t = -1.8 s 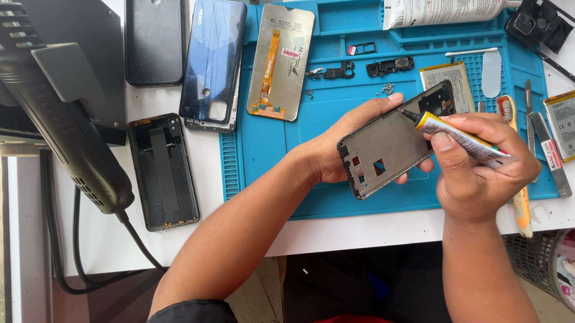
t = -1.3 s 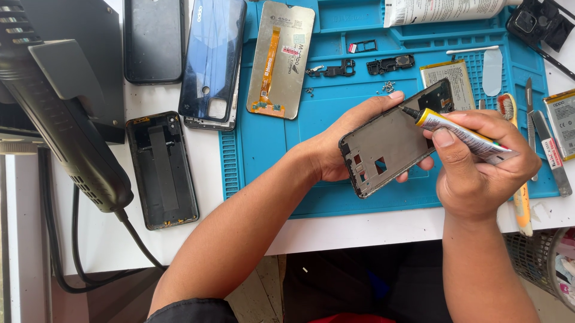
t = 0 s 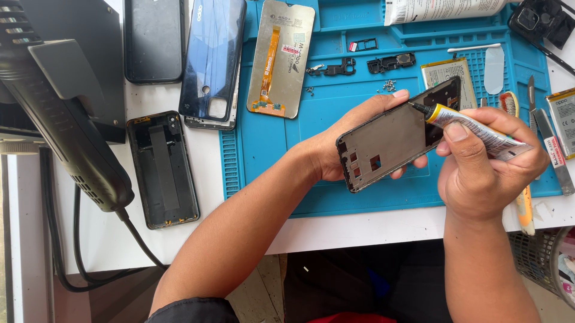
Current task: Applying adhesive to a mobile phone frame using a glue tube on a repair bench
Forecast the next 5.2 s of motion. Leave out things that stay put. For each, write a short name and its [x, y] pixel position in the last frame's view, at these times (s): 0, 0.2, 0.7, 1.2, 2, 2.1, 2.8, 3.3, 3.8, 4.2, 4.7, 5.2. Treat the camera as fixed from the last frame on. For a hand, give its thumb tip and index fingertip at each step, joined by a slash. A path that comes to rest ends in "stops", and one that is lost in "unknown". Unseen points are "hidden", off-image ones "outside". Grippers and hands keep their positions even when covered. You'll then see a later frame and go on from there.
small yellow and white glue tube: [471, 129] [473, 129] [477, 128] [481, 127] [488, 125] [489, 126] [497, 123] [500, 123] [503, 120] [506, 119] stops
right hand: [456, 126]/[471, 118] [458, 125]/[473, 117] [463, 122]/[477, 119] [468, 123]/[486, 116] [475, 122]/[496, 121] [476, 122]/[495, 119] [483, 120]/[510, 115] [484, 120]/[512, 117] [487, 116]/[511, 112] [489, 117]/[512, 112] stops

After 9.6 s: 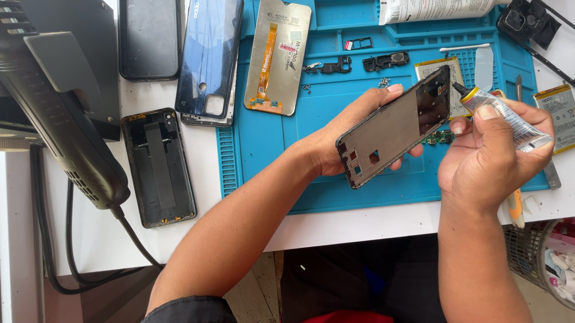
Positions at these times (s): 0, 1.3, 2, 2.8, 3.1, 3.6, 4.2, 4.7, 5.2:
black and grey phone frame: [394, 127] [378, 86] [375, 82] [382, 95] [377, 100] [366, 98] [385, 99] [400, 99] [411, 93]
small yellow and white glue tube: [501, 115] [464, 121] [442, 120] [451, 114] [448, 116] [453, 110] [517, 93] [540, 94] [549, 95]
left hand: [398, 86]/[430, 118] [340, 63]/[401, 58] [343, 76]/[401, 45] [342, 72]/[345, 79] [344, 41]/[358, 58] [323, 41]/[355, 57] [339, 64]/[349, 68] [345, 70]/[365, 75] [361, 52]/[421, 75]
right hand: [487, 115]/[511, 111] [457, 128]/[466, 114] [434, 121]/[438, 112] [441, 114]/[447, 107] [440, 118]/[444, 110] [460, 116]/[452, 104] [523, 101]/[521, 95] [546, 102]/[541, 93] [555, 102]/[551, 94]

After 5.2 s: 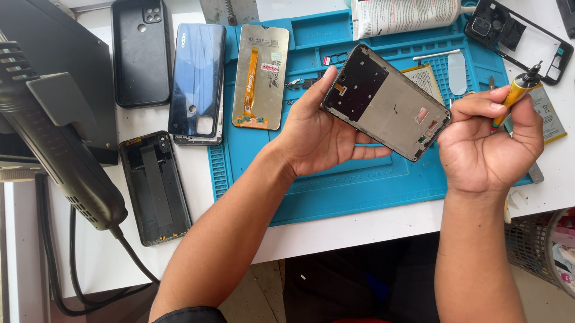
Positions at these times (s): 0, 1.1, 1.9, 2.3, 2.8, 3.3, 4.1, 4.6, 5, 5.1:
black and grey phone frame: [385, 102] [387, 101] [385, 110] [386, 113] [382, 116] [382, 117] [387, 137] stops
small yellow and white glue tube: [516, 95] [510, 103] [474, 112] [475, 112] [471, 112] [471, 114] [436, 102] [422, 104] stops
left hand: [332, 69]/[391, 85] [323, 63]/[395, 76] [321, 68]/[396, 88] [333, 76]/[392, 90] [336, 80]/[384, 85] [337, 79]/[390, 86] [352, 90]/[398, 108] [355, 92]/[394, 111] stops
right hand: [521, 101]/[517, 94] [497, 111]/[527, 92] [464, 114]/[477, 103] [465, 117]/[479, 105] [462, 116]/[474, 105] [462, 117]/[475, 106] [416, 106]/[436, 93] [404, 106]/[422, 95] stops

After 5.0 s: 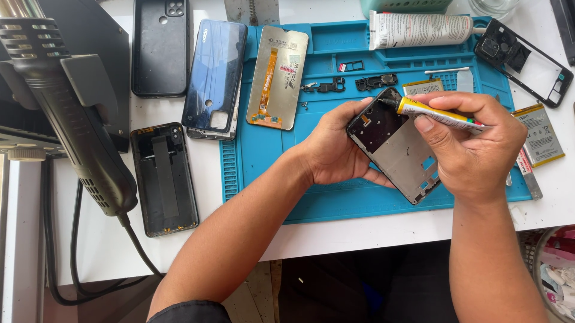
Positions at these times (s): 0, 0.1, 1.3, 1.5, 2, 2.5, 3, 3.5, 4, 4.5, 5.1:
small yellow and white glue tube: [435, 114] [435, 113] [434, 116] [435, 113] [443, 112] [447, 115] [443, 117] stops
right hand: [419, 115]/[435, 104] [420, 113]/[435, 104] [420, 114]/[431, 106] [422, 112]/[434, 106] [427, 109]/[440, 102] [432, 111]/[444, 104] [429, 113]/[443, 106] [431, 112]/[445, 106] [433, 112]/[448, 108] stops

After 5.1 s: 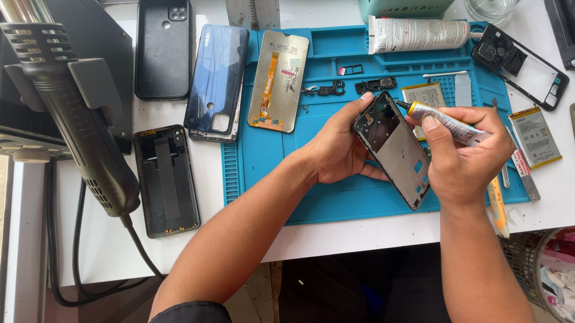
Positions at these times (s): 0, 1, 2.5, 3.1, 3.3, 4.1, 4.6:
black and grey phone frame: [394, 151] [384, 142] [384, 143] [385, 144] [385, 144] [384, 145] [381, 141]
small yellow and white glue tube: [444, 123] [456, 121] [453, 120] [453, 120] [447, 121] [437, 125] [437, 125]
left hand: [369, 94]/[402, 118] [359, 90]/[401, 96] [363, 92]/[392, 92] [361, 92]/[389, 90] [360, 94]/[388, 91] [362, 91]/[388, 92] [354, 86]/[384, 87]
right hand: [431, 118]/[445, 115] [441, 115]/[456, 112] [442, 117]/[455, 114] [441, 118]/[455, 114] [434, 118]/[444, 114] [423, 119]/[433, 115] [421, 118]/[431, 115]

